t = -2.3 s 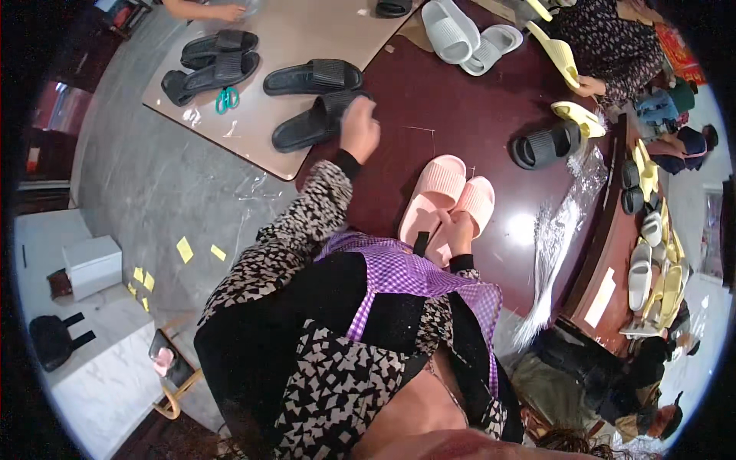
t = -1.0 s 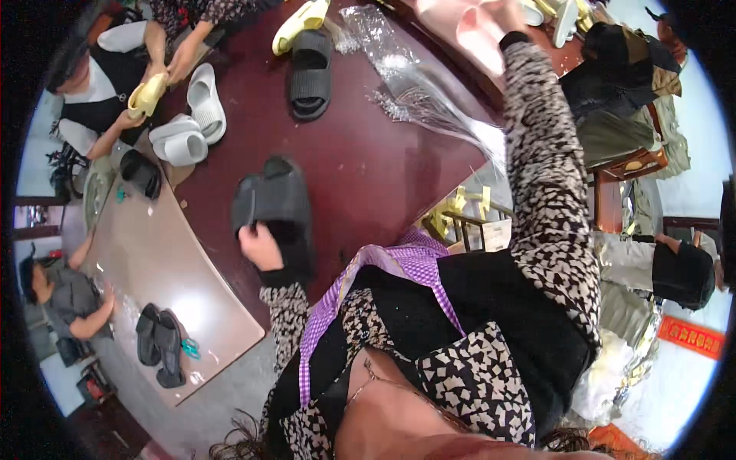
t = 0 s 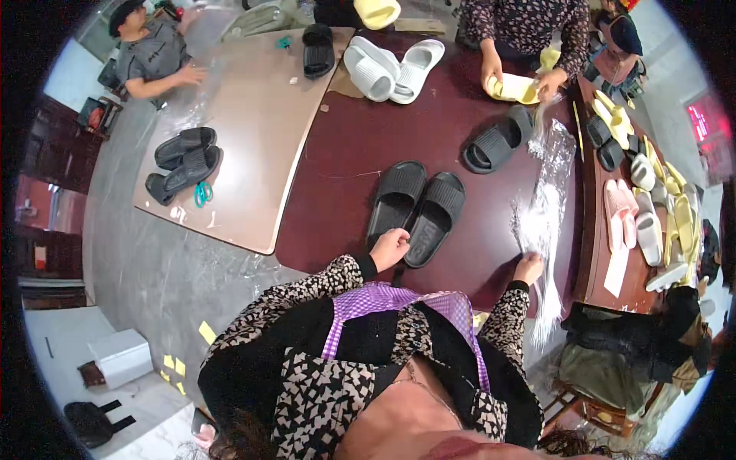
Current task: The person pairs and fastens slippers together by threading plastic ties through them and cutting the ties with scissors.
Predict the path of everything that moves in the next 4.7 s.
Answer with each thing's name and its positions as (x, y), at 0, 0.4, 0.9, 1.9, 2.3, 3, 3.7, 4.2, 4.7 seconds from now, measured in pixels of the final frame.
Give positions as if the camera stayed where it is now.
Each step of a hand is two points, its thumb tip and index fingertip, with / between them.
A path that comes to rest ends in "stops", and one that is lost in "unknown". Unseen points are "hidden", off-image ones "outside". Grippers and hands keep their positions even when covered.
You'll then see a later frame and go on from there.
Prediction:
thin plastic tie: hidden hidden hidden hidden (517, 225) (500, 227) (432, 163) hidden hidden
left hand: (407, 245)/(405, 236) (405, 250)/(406, 245) (397, 250)/(399, 249) (398, 248)/(398, 250) (402, 250)/(403, 250) (495, 230)/(499, 227) (444, 172)/(445, 174) (401, 194)/(404, 195) (384, 230)/(388, 231)
right hand: (527, 255)/(529, 256) (532, 252)/(531, 253) (524, 251)/(523, 253) (520, 236)/(521, 236) (516, 226)/(517, 227) (503, 233)/(506, 228) (527, 258)/(532, 250) (477, 228)/(469, 223) (475, 221)/(467, 216)

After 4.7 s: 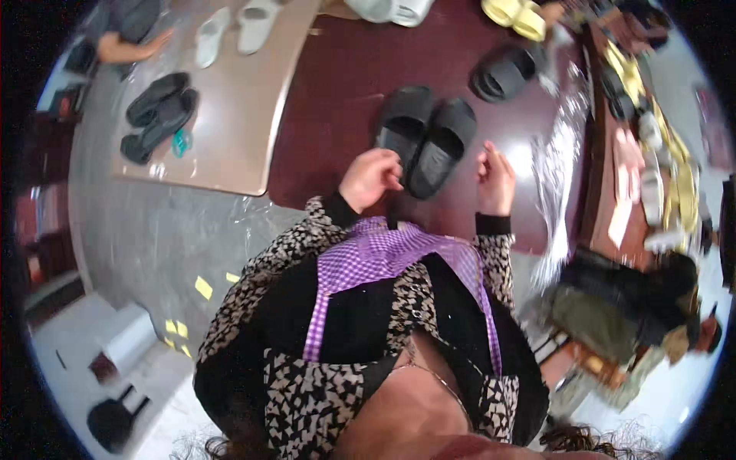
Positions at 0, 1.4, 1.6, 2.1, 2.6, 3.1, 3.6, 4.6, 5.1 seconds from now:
black slipper: (401, 127) (401, 127) (401, 127) (401, 127) (401, 127) (401, 127) (401, 127) (400, 115) (402, 107)
black slipper: (443, 146) (443, 146) (443, 146) (442, 144) (442, 145) (446, 145) (437, 156) (424, 173) (424, 173)
thin plastic tie: hidden (422, 175) (423, 157) (458, 145) (470, 118) (480, 107) (465, 116) (406, 88) (424, 84)
left hand: (392, 156)/(397, 158) (401, 200)/(400, 203) (412, 167)/(409, 168) (426, 152)/(423, 151) (431, 150)/(430, 149) (431, 156)/(428, 154) (415, 157)/(411, 155) (414, 138)/(410, 136) (409, 126)/(411, 117)
right hand: (494, 149)/(485, 144) (426, 181)/(418, 180) (436, 157)/(429, 157) (467, 141)/(464, 150) (467, 117)/(476, 124) (479, 111)/(481, 113) (467, 124)/(468, 126) (412, 96)/(412, 97) (430, 89)/(430, 88)

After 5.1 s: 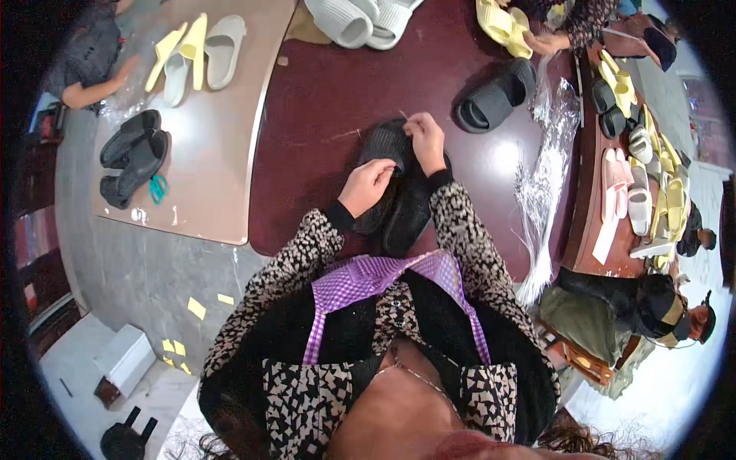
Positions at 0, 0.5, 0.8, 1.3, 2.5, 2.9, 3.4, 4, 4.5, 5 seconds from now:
black slipper: (381, 159) (364, 210) stops
thin plastic tie: (405, 117) (392, 131) (395, 136) (405, 143) (397, 157) (396, 158) (397, 158) (390, 161) stops
left hand: (390, 173)/(391, 162) (391, 149)/(393, 140) (392, 149)/(391, 145) (393, 147)/(394, 149) (394, 152)/(394, 152) (391, 150)/(389, 149) (392, 152)/(389, 150) (384, 157)/(385, 157) (381, 155)/(383, 154) (378, 158)/(380, 156)
right hand: (412, 124)/(411, 121) (398, 137)/(398, 136) (398, 142)/(397, 141) (416, 149)/(413, 148) (400, 162)/(402, 160) (400, 162)/(402, 159) (401, 160)/(403, 159) (397, 166)/(399, 166) stops

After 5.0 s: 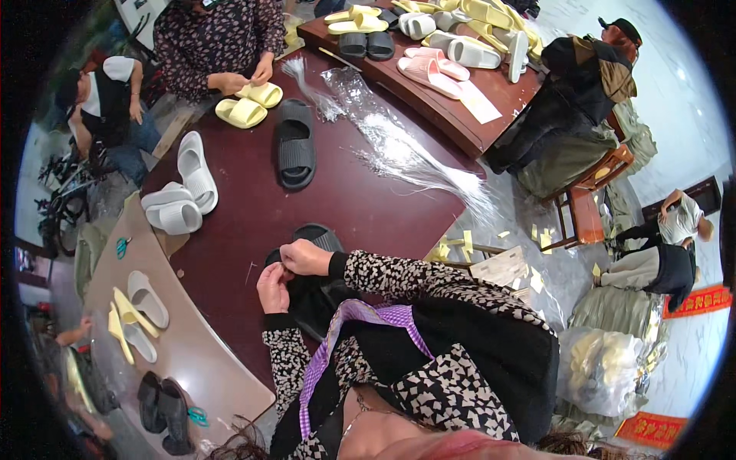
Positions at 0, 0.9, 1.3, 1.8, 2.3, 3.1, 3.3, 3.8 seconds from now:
black slipper: (299, 301) (299, 301) (299, 297) (310, 286) (301, 280) (355, 219) (389, 127) (449, 87)
black slipper: (324, 260) (318, 275) (317, 257) (324, 252) (313, 248) (358, 187) (378, 99) (446, 64)
black slipper: (174, 411) (174, 411) (174, 411) (177, 400) (192, 349) (288, 314) (285, 323) (294, 318)
black slipper: (151, 399) (151, 399) (151, 399) (151, 399) (182, 322) (236, 304) (236, 304) (238, 311)
left hand: (277, 266)/(278, 263) (245, 317)/(238, 315) (197, 401)/(194, 405) (173, 398)/(174, 397) (195, 366)/(199, 365) (287, 330)/(255, 314) (279, 326)/(247, 312) (274, 304)/(245, 293)
right hand: (285, 261)/(288, 260) (328, 255)/(326, 253) (321, 280)/(324, 271) (320, 264)/(331, 254) (312, 263)/(321, 249) (372, 199)/(366, 195) (428, 98)/(423, 90) (343, 227)/(335, 220)

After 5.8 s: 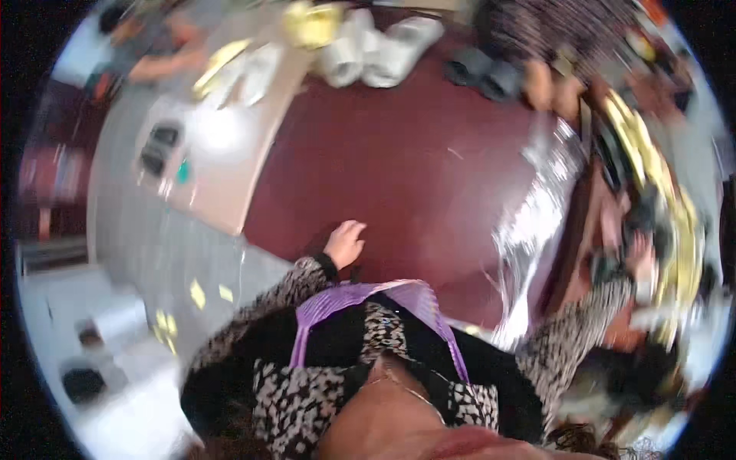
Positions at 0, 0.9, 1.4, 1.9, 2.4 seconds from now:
black slipper: (153, 160) (153, 160) (153, 160) (168, 166) (160, 137)
black slipper: (164, 136) (164, 136) (164, 136) (164, 136) (183, 65)
left hand: (361, 240)/(363, 225) (164, 197)/(165, 199) (161, 163)/(158, 163) (165, 148)/(162, 145) (155, 122)/(159, 120)
right hand: (646, 289)/(646, 278) (299, 227)/(298, 226) (288, 213)/(289, 211) (288, 216)/(290, 214) (282, 213)/(285, 210)

